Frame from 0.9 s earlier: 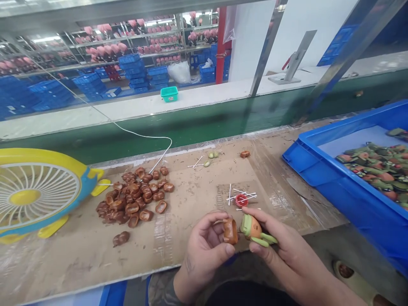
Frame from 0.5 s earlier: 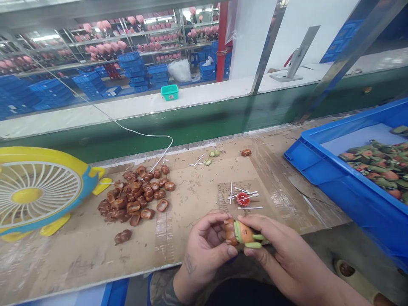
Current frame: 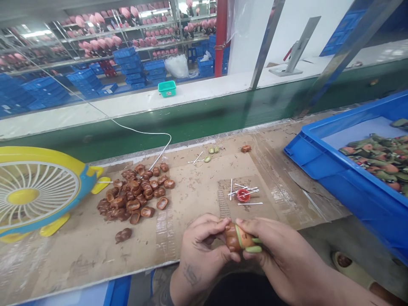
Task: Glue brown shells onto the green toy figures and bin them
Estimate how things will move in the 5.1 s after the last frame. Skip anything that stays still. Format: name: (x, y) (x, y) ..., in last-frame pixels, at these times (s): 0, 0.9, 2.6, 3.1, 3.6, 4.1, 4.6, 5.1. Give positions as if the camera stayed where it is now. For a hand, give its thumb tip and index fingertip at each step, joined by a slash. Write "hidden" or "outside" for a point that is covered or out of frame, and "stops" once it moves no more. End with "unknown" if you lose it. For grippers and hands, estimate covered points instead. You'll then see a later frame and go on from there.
brown plastic shell: (232, 237) (219, 236) hidden hidden hidden hidden hidden hidden
green and orange toy figure: (247, 239) (229, 233) (111, 274) (114, 282) hidden hidden hidden hidden
brown plastic shell: hidden hidden hidden hidden hidden hidden (207, 200) (228, 211)
left hand: (242, 258)/(229, 224) (211, 223)/(221, 240) (115, 268)/(114, 265) (110, 282)/(111, 282) (97, 250)/(97, 246) (174, 193)/(165, 181) (208, 205)/(210, 199) (232, 221)/(232, 203)
right hand: (251, 241)/(239, 245) (230, 235)/(225, 237) unknown

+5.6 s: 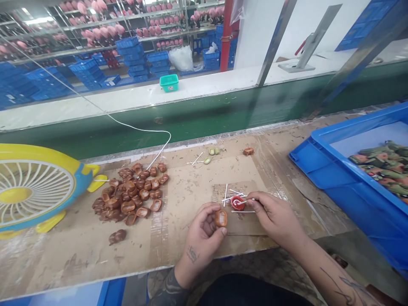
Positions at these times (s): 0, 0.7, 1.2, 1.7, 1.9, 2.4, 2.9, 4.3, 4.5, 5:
white cotton swab: (246, 201) (240, 212) (235, 214) (242, 202) (245, 200) (234, 212) (244, 201) (235, 211) (237, 210) (245, 199)
left hand: (226, 228)/(220, 208) (225, 227)/(222, 211) (226, 229)/(225, 212) (222, 223)/(218, 207) (221, 222)/(217, 209) (221, 222)/(220, 209) (212, 212)/(216, 208) (227, 230)/(223, 209) (227, 228)/(222, 207) (220, 219)/(216, 209)
right hand: (250, 199)/(246, 202) (248, 207)/(244, 212) (241, 210)/(237, 216) (248, 199)/(245, 201) (254, 198)/(251, 202) (239, 208)/(236, 214) (249, 198)/(246, 201) (241, 205)/(237, 211) (244, 207)/(239, 210) (250, 198)/(246, 201)

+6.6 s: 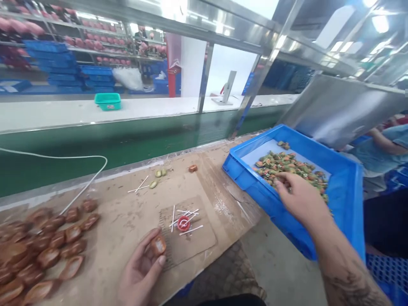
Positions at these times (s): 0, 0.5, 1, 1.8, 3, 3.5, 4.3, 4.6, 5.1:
brown plastic shell: (159, 247) (159, 245) (157, 265) (157, 285) (155, 290) (149, 291) (154, 286) (155, 291) (160, 285)
green and orange toy figure: hidden (304, 193) (242, 216) (187, 269) (168, 293) (166, 292) (164, 289) (172, 285) (175, 275)
left hand: (163, 252)/(156, 233) (163, 253)/(154, 236) (160, 282)/(155, 250) (142, 265)/(166, 266) (155, 279)/(168, 257) (152, 298)/(161, 261) (158, 285)/(171, 259) (147, 275)/(170, 260) (165, 294)/(170, 255)
right hand: (271, 185)/(270, 180) (301, 196)/(293, 184) (236, 219)/(236, 211) (188, 283)/(179, 261) (164, 305)/(155, 290) outside/(155, 294) (173, 292)/(154, 295) (165, 299)/(161, 278) (180, 279)/(163, 259)

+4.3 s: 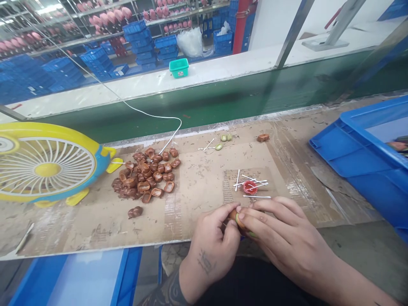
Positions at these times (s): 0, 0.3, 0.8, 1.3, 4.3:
green and orange toy figure: (243, 223) (250, 223) (253, 218) (250, 216) hidden
left hand: (235, 218)/(245, 206) (227, 207)/(243, 206) (248, 226)/(243, 202) (230, 204)/(247, 230) (150, 217)/(146, 212)
right hand: (255, 228)/(237, 222) (245, 229)/(241, 213) (256, 223)/(244, 201) (256, 223)/(241, 202) unknown

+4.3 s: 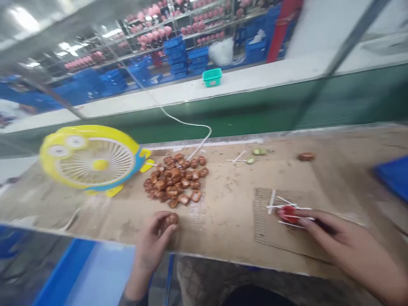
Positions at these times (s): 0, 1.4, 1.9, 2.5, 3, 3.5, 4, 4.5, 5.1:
brown plastic shell: (171, 220) (273, 219) (271, 219) (272, 216) (273, 215) (274, 217) (270, 220) (269, 216) (274, 218)
white cotton swab: hidden (286, 226) (287, 222) (305, 214) (305, 215) (288, 221) (282, 223) (303, 214) (293, 221)
left hand: (177, 222)/(174, 215) (270, 236)/(265, 224) (272, 237)/(268, 225) (268, 229)/(265, 216) (268, 224)/(261, 210) (269, 226)/(263, 211) (260, 216)/(262, 212) (271, 231)/(263, 207) (272, 232)/(266, 208)

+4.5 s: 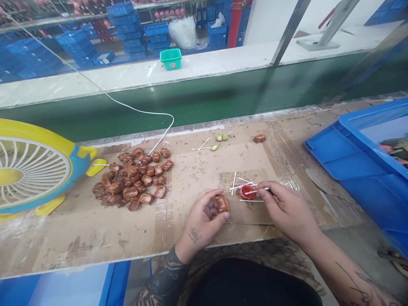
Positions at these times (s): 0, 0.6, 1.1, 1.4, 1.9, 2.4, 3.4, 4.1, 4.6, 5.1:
brown plastic shell: (222, 204) (226, 204) (225, 205) (223, 205) (224, 205) (225, 205) (224, 206) (219, 208) (234, 230) (247, 238)
green and orange toy figure: hidden hidden hidden hidden hidden hidden hidden hidden (372, 223) (284, 238)
white cotton swab: (256, 191) (248, 200) (244, 199) (242, 200) (255, 190) (256, 196) (256, 191) stops
left hand: (230, 214)/(224, 193) (231, 215)/(226, 193) (229, 212)/(226, 194) (219, 204)/(228, 200) (228, 211)/(225, 195) (226, 209)/(227, 196) (223, 209)/(223, 196) (219, 221)/(215, 194) (232, 249)/(231, 209) (254, 265)/(242, 220)
right hand: (259, 188)/(255, 191) (255, 196)/(250, 201) (249, 195)/(244, 200) (248, 198)/(243, 205) (258, 188)/(254, 190) (262, 191)/(257, 195) (285, 182)/(279, 173) unknown

